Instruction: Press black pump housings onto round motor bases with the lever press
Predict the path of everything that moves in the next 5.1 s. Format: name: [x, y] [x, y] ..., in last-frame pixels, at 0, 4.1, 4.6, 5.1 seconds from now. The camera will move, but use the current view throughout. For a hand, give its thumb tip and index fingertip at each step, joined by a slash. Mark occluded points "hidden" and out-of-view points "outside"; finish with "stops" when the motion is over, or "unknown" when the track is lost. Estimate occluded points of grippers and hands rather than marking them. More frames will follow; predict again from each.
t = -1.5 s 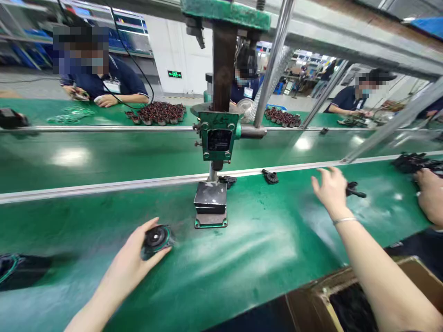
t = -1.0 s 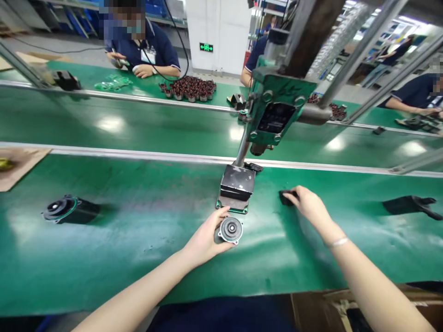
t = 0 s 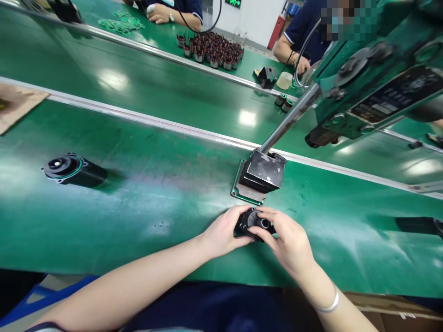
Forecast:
round black motor base: [243, 226] [266, 167] [259, 239] [358, 217]
black pump housing: [258, 222] [290, 159] [271, 240] [381, 218]
left hand: [252, 240]/[252, 209] [287, 183]/[287, 149] [265, 264]/[275, 229] [94, 174]/[95, 145]

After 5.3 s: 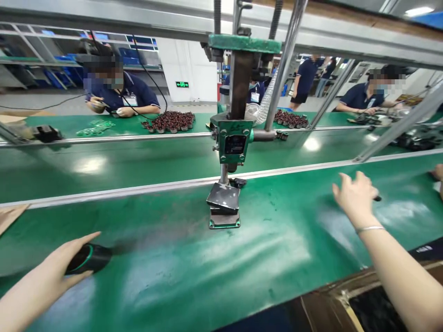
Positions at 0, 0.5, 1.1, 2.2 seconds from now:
round black motor base: [334, 198] [359, 190] stops
round black motor base: [89, 259] [221, 243] [231, 246] [228, 252]
black pump housing: [237, 183] [247, 183] [266, 203] [229, 241]
left hand: [95, 262]/[102, 237] [227, 256]/[219, 220] [237, 260]/[225, 226] [236, 262]/[227, 231]
right hand: [325, 183]/[331, 176] [247, 188]/[246, 180] [265, 203]/[269, 197] [235, 250]/[229, 237]

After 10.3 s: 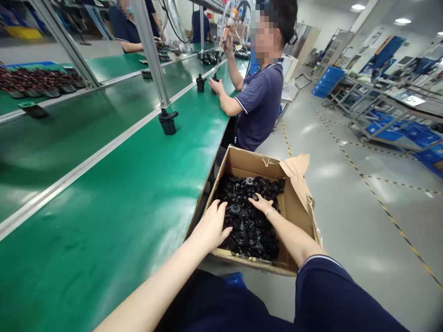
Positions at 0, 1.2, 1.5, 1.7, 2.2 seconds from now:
handful of black pump housings: hidden [245, 206] [241, 205] [248, 197] [143, 200]
left hand: [230, 228]/[229, 203] [246, 219]/[234, 196] [244, 214]/[232, 193] [251, 209]/[242, 184] [159, 227]/[104, 194]
right hand: [251, 199]/[257, 198] [244, 193]/[241, 208] [241, 194]/[236, 211] [248, 188]/[241, 199] [136, 196]/[139, 189]

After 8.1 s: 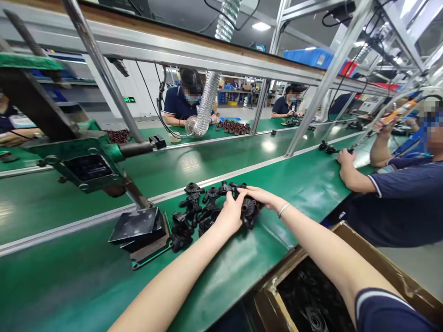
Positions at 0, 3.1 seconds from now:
cardboard box of black housings: [329, 290] outside
right hand: [239, 188]/[238, 193] outside

